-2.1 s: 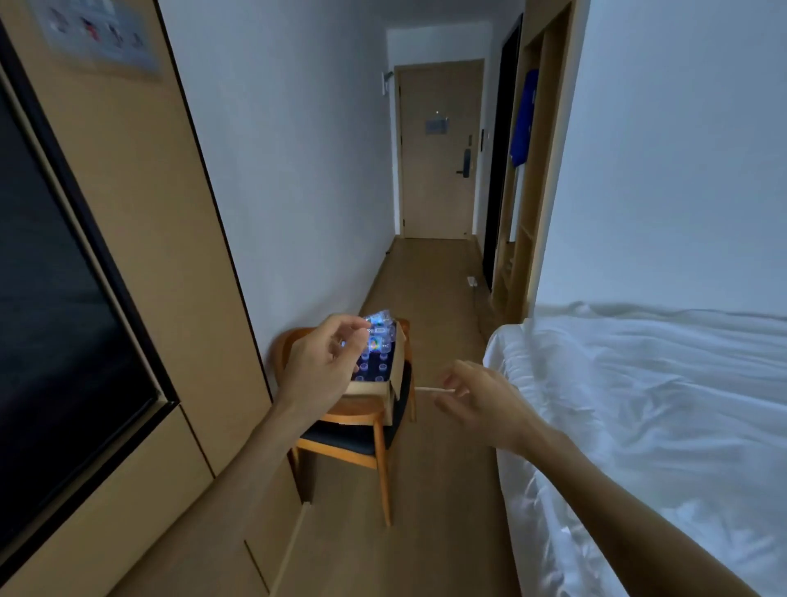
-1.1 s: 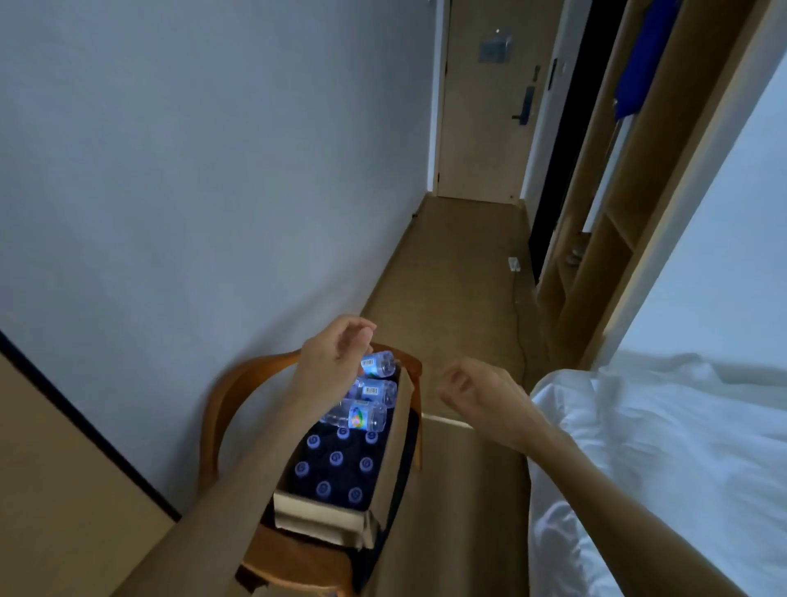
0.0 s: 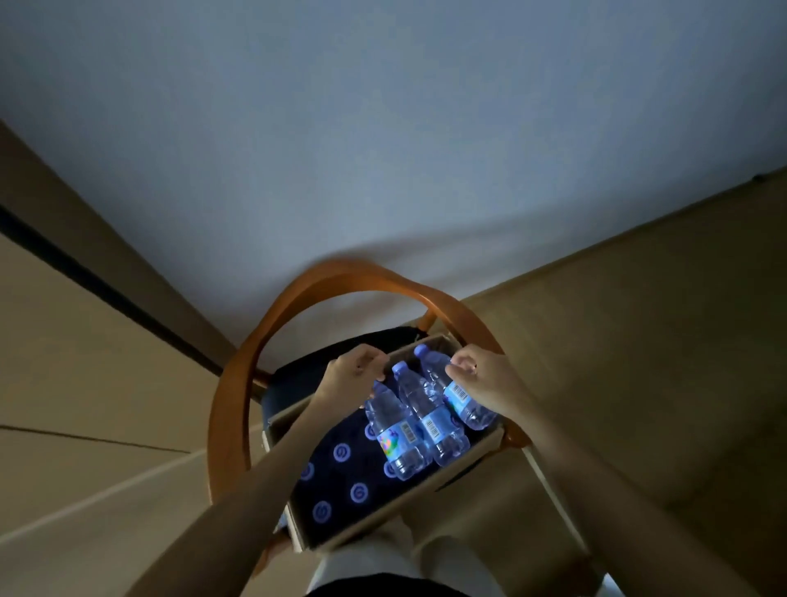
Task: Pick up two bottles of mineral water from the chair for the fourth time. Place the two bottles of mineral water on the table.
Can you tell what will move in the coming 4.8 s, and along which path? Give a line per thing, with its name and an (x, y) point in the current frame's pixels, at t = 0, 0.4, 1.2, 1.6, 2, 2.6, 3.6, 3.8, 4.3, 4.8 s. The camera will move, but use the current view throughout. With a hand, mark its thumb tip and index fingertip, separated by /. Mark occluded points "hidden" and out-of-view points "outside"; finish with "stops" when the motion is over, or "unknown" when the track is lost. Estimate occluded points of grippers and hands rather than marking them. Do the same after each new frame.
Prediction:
water bottle with blue label: (432, 416) (432, 416) (434, 421) (439, 415) (445, 413) (243, 507) hidden hidden hidden hidden
water bottle with blue label: (457, 390) (457, 390) (466, 391) (477, 387) (482, 388) (324, 389) hidden hidden hidden hidden
left hand: (378, 359)/(385, 364) (393, 361)/(397, 368) (416, 358)/(402, 366) (420, 363)/(412, 369) (418, 375)/(412, 382) (130, 455)/(107, 468) unknown
right hand: (448, 369)/(451, 366) (437, 350)/(447, 353) (436, 353)/(443, 349) (450, 347)/(460, 346) (458, 351)/(465, 349) (269, 330)/(289, 323) unknown

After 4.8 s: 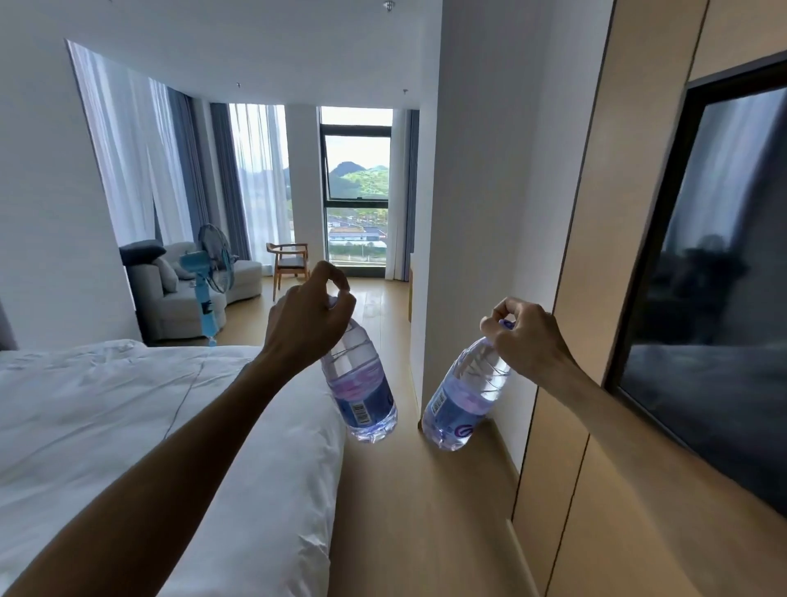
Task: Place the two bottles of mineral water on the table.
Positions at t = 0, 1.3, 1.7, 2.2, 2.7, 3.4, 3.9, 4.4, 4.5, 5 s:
water bottle with blue label: (359, 380) (364, 258) (359, 246) (360, 234) (358, 228) (363, 223) (369, 218) (375, 214) (377, 213) (394, 213)
water bottle with blue label: (467, 390) (403, 256) (394, 244) (384, 234) (377, 228) (379, 225) (383, 219) (387, 217) (388, 215) (404, 216)
left hand: (348, 289)/(343, 281) (361, 226)/(360, 223) (358, 219)/(356, 217) (357, 214)/(357, 213) (354, 210)/(354, 210) (362, 209)/(362, 208) (367, 205)/(367, 205) (374, 203)/(374, 203) (376, 202)/(376, 202) (395, 204)/(395, 204)
right hand: (489, 318)/(493, 328) (405, 232)/(407, 233) (396, 223)/(398, 224) (385, 218)/(386, 218) (378, 213)/(379, 214) (381, 213)/(382, 215) (386, 210)/(387, 211) (391, 209)/(392, 210) (393, 208)/(394, 209) (409, 210)/(409, 211)

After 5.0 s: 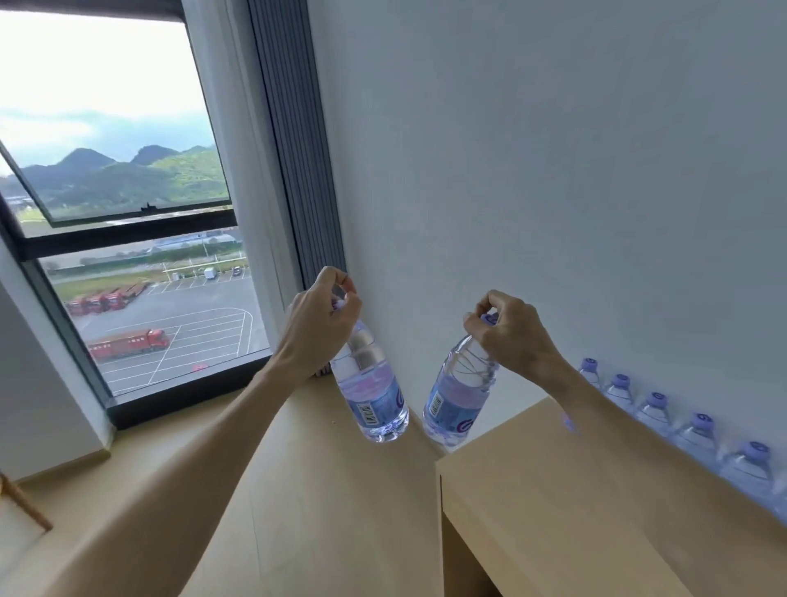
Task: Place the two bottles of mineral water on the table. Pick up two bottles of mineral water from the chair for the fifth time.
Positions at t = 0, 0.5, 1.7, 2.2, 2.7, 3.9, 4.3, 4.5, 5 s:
water bottle with blue label: (369, 382) (477, 333) (556, 382) (558, 384) (556, 383) hidden hidden hidden hidden
water bottle with blue label: (461, 388) (538, 350) (586, 403) (585, 402) (584, 403) hidden hidden hidden hidden
left hand: (350, 291)/(350, 290) (472, 286)/(474, 286) (577, 370)/(567, 369) (570, 384)/(573, 377) (565, 366)/(566, 363) unknown
right hand: (469, 317)/(478, 326) (551, 306)/(560, 313) (586, 389)/(601, 393) (586, 393)/(596, 390) (593, 388)/(610, 388) unknown

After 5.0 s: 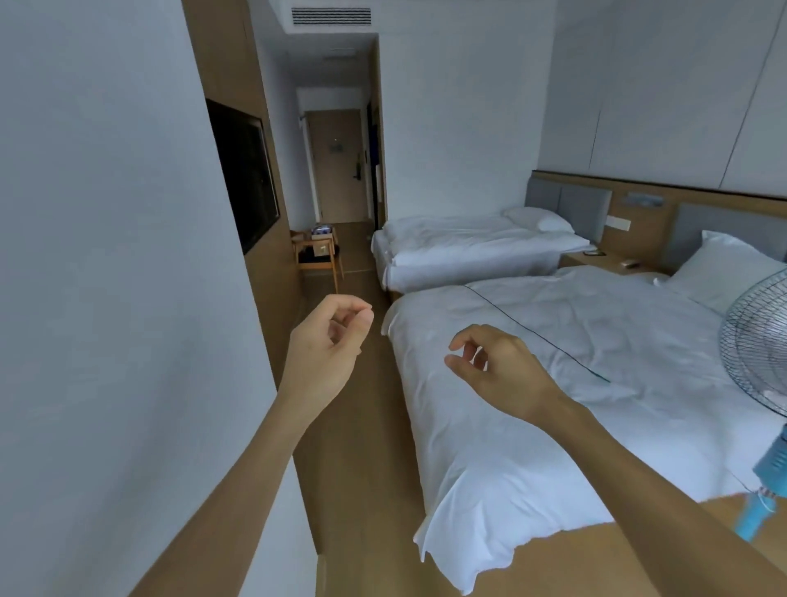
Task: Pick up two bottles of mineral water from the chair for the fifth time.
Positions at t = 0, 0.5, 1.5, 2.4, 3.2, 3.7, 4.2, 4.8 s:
left hand: (369, 313)/(372, 308) (357, 240)/(358, 238) (339, 199)/(340, 197) (330, 185)/(331, 185) (337, 180)/(337, 179) (335, 180)/(335, 180) (333, 181)/(334, 181) (326, 189)/(326, 189)
right hand: (447, 358)/(451, 351) (407, 266)/(408, 265) (366, 217)/(367, 217) (354, 200)/(355, 200) (355, 189)/(356, 190) (350, 190)/(350, 190) (347, 192)/(348, 192) (338, 195)/(338, 196)

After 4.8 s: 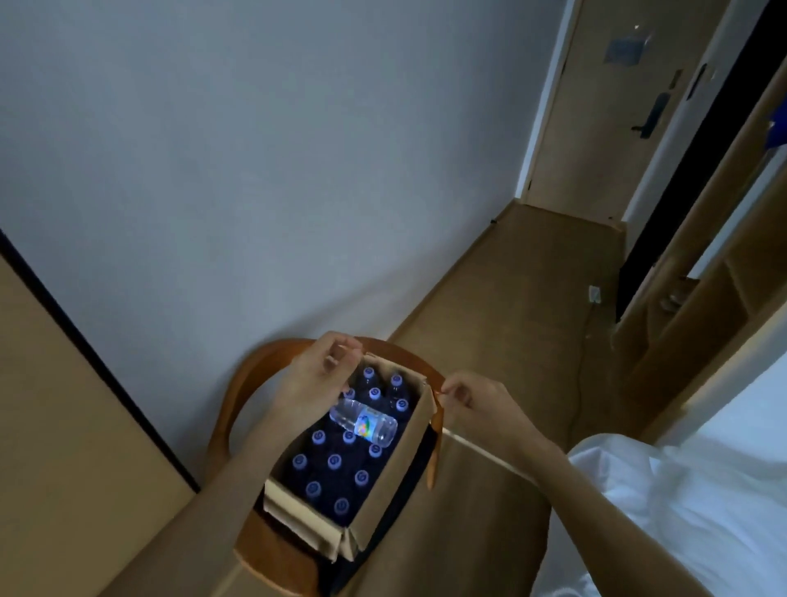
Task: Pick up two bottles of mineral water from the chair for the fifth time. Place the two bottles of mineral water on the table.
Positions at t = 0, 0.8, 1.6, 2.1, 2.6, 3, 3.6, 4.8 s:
water bottle with rainbow-patch label: (364, 422) (364, 422) (371, 423) (370, 427) (355, 402) (315, 374) (7, 503) hidden
water bottle with purple lettering: (401, 409) (401, 409) (401, 409) (381, 410) (369, 376) (350, 339) (157, 321) hidden
left hand: (357, 352)/(361, 352) (330, 372)/(331, 375) (339, 396)/(336, 399) (335, 395)/(330, 409) (334, 378)/(331, 388) (287, 349)/(278, 360) outside unknown
right hand: (441, 398)/(441, 396) (381, 359)/(383, 361) (374, 388)/(370, 383) (372, 394)/(368, 390) (363, 353)/(364, 346) (341, 311)/(345, 306) (67, 256)/(83, 263) unknown

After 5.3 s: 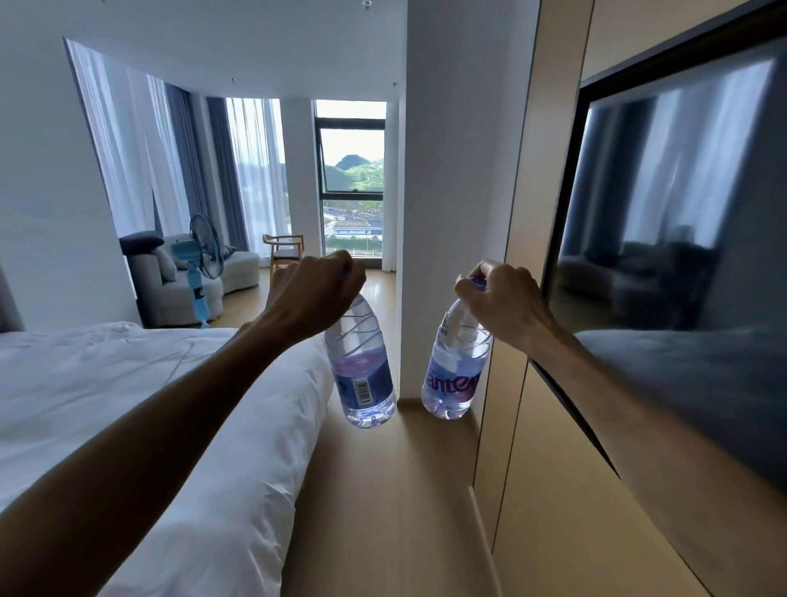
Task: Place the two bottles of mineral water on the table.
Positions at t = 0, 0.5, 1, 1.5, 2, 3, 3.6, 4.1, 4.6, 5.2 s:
water bottle with rainbow-patch label: (359, 362) (360, 286) (359, 261) (348, 244) (331, 227) (328, 212) (333, 208) (345, 208) (360, 210) (384, 212)
water bottle with purple lettering: (457, 357) (421, 285) (400, 260) (378, 242) (356, 228) (346, 214) (349, 210) (360, 211) (374, 213) (394, 214)
left hand: (360, 260)/(347, 280) (358, 225)/(350, 240) (359, 217)/(351, 228) (342, 210)/(338, 218) (329, 201)/(326, 208) (326, 192)/(323, 197) (332, 192)/(330, 196) (344, 194)/(342, 199) (360, 197)/(358, 201) (387, 202)/(385, 205)
right hand: (461, 280)/(471, 296) (424, 237)/(431, 247) (400, 224)/(404, 230) (378, 215)/(381, 219) (356, 207)/(359, 210) (345, 198)/(347, 200) (350, 197)/(352, 199) (361, 200)/(362, 202) (376, 203)/(377, 205) (398, 207)/(398, 209)

